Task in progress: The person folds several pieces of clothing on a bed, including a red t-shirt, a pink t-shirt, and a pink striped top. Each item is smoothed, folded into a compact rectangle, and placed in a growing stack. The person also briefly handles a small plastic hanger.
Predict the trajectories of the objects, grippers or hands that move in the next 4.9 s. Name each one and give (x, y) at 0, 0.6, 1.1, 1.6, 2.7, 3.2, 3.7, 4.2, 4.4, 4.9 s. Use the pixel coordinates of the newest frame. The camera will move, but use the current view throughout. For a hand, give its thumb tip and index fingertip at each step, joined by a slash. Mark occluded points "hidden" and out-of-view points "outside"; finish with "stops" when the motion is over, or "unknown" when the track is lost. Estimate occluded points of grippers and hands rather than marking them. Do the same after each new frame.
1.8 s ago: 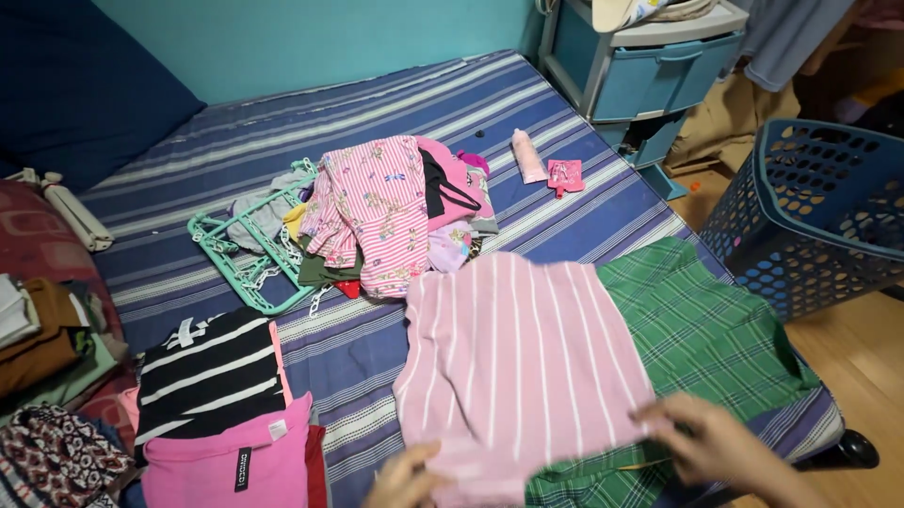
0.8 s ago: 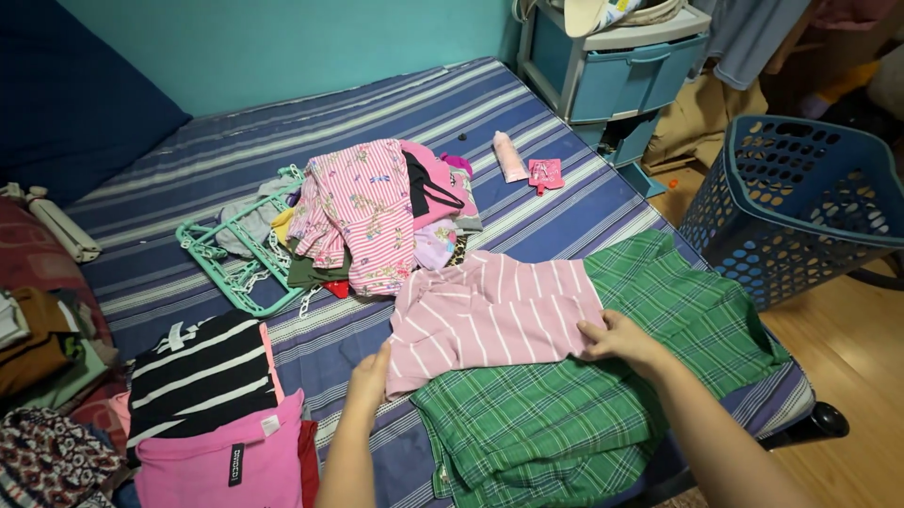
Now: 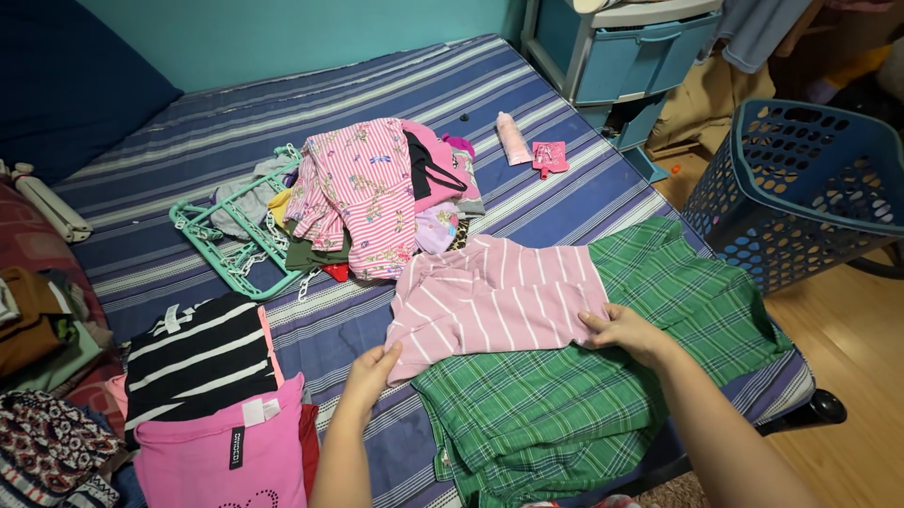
pink top with white stripes: (494, 302) (497, 286) (490, 228) (513, 328) (510, 335) (512, 333) (510, 335) (514, 335) stops
left hand: (399, 346)/(405, 357) (388, 311)/(382, 309) (349, 197)/(332, 191) (408, 401)/(394, 385) (467, 363)/(467, 352) (466, 384)/(449, 344) (465, 385)/(445, 348) (463, 359)/(452, 338) (476, 353)/(469, 327) (473, 360)/(456, 328)
right hand: (583, 330)/(589, 324) (621, 260)/(614, 262) (614, 157)/(632, 131) (620, 346)/(615, 323) (565, 354)/(557, 327) (573, 371)/(570, 324) (588, 368)/(590, 324) (559, 336)/(557, 305) (501, 337)/(493, 305) (502, 352)/(494, 314)

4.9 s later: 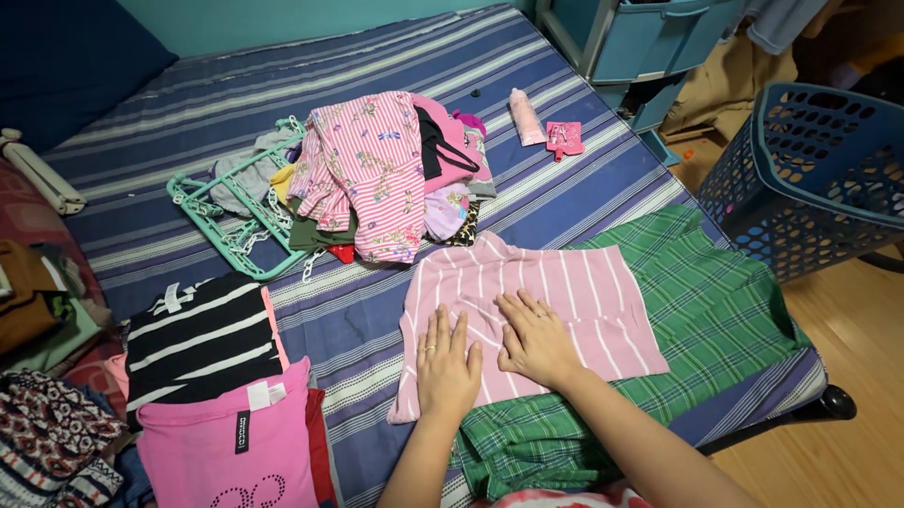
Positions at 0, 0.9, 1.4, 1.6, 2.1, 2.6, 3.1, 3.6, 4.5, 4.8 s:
left hand: (477, 345)/(461, 312) (455, 332)/(435, 301) (448, 348)/(455, 343) (450, 347)/(454, 346) (468, 360)/(474, 341) (483, 379)/(480, 356) (492, 377)/(484, 343) (477, 374)/(437, 338) (436, 265)/(419, 250) (427, 256)/(425, 253)
right hand: (508, 337)/(500, 299) (503, 329)/(503, 294) (518, 345)/(514, 330) (520, 349)/(515, 333) (521, 354)/(504, 333) (525, 367)/(498, 341) (510, 378)/(488, 334) (518, 378)/(504, 330) (579, 272)/(568, 243) (584, 265)/(586, 254)

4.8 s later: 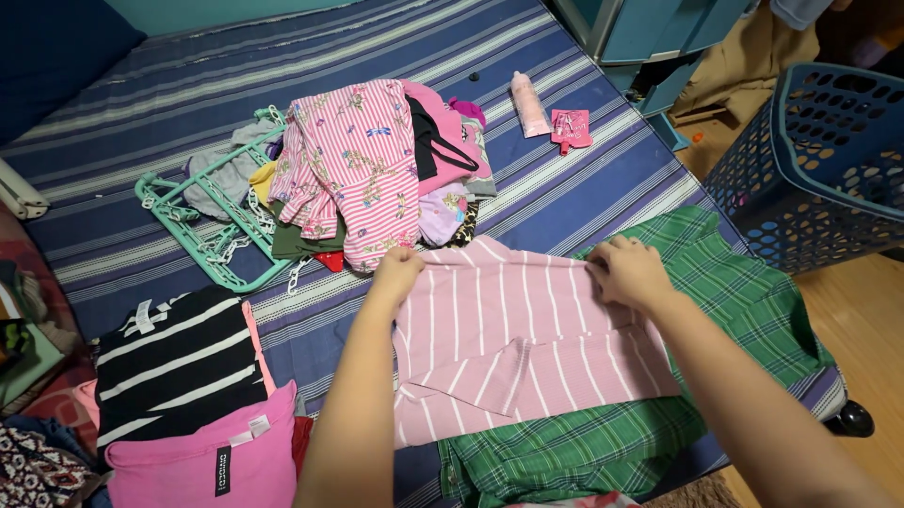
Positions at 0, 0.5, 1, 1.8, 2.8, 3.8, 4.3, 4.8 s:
pink top with white stripes: (523, 340) (524, 351) (532, 361) (533, 366) (530, 362) stops
left hand: (422, 263)/(420, 258) (422, 304)/(433, 288) (437, 371)/(446, 354) (435, 383)/(440, 371) (449, 341)/(457, 328) (471, 377)/(467, 371) stops
right hand: (591, 274)/(593, 261) (619, 293)/(612, 279) (633, 315)/(621, 301) (644, 339)/(625, 318) (558, 342)/(558, 293) (523, 343)/(509, 327) (548, 343)/(545, 344) (484, 373)/(495, 340)

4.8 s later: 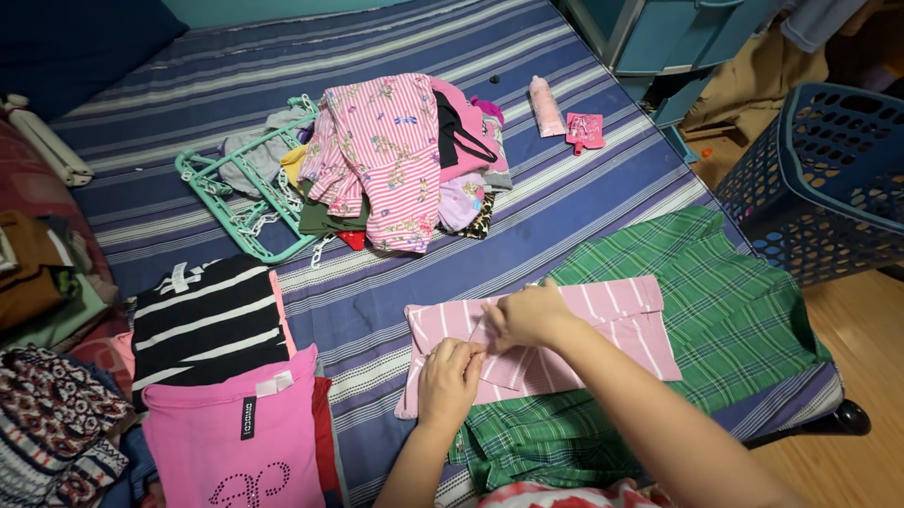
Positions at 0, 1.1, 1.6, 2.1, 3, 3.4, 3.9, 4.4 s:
left hand: (482, 356)/(479, 350) (482, 354)/(479, 347) (484, 320)/(464, 308) (506, 369)/(504, 363) (486, 330)/(474, 311) (486, 335)/(479, 317) (533, 357)/(517, 319) (557, 353)/(536, 310)
right hand: (495, 349)/(506, 320) (514, 284)/(504, 259) (534, 315)/(532, 299) (558, 339)/(547, 326) (552, 326)/(549, 300) (542, 328)/(543, 306) (532, 353)/(526, 312) (635, 307)/(647, 286)

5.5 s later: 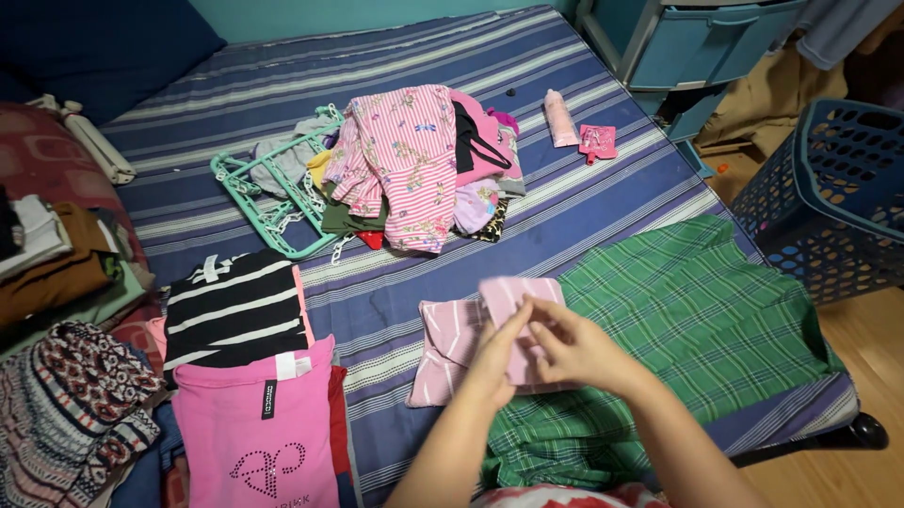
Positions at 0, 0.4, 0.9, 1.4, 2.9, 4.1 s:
pink top with white stripes: (494, 339) (484, 341) (476, 342) (471, 345) (474, 343) (283, 439)
left hand: (521, 306)/(536, 300) (439, 327)/(454, 317) (430, 322)/(428, 306) (522, 334)/(517, 306) (458, 350)/(463, 342) (201, 481)/(184, 450)
right hand: (532, 335)/(524, 303) (509, 349)/(502, 306) (489, 350)/(483, 310) (481, 373)/(484, 317) (496, 322)/(498, 316) (306, 442)/(309, 380)

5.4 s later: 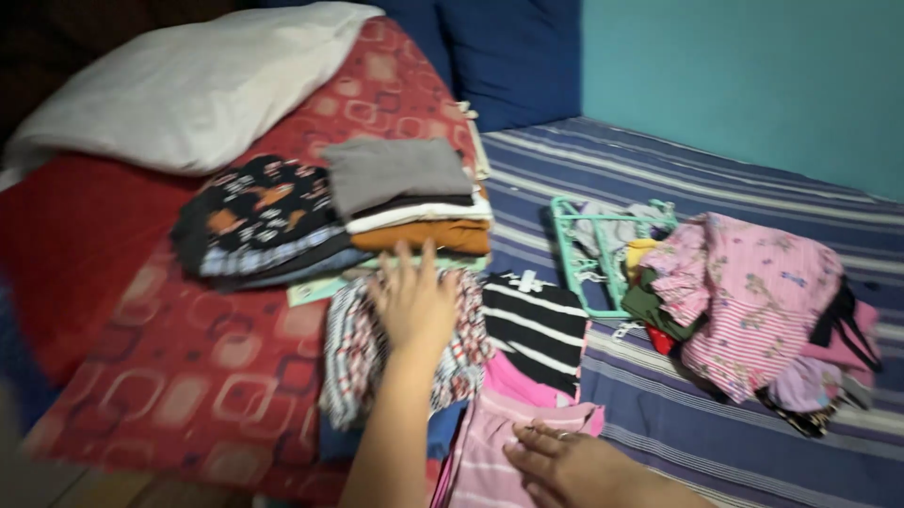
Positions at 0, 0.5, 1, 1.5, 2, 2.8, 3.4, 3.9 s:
pink top with white stripes: (520, 454) (539, 427) stops
mint green plastic clip hanger: (602, 254) (602, 254) (602, 254) (602, 235) (687, 101) outside outside outside
grey sock with purple trim: (607, 233) (607, 233) (607, 233) (607, 233) (661, 96) (833, 208) (763, 441) (695, 458)
left hand: (458, 268)/(427, 239) (454, 294)/(426, 277) (449, 300)/(424, 281) (451, 298)/(428, 284) (453, 296)/(429, 282) (783, 293)/(755, 199) (793, 420)/(765, 380) (720, 415)/(695, 397)
right hand: (533, 485)/(507, 447) (599, 346)/(582, 291) (671, 320)/(676, 278) (553, 288)/(580, 249) (709, 86)/(706, 74) outside outside outside

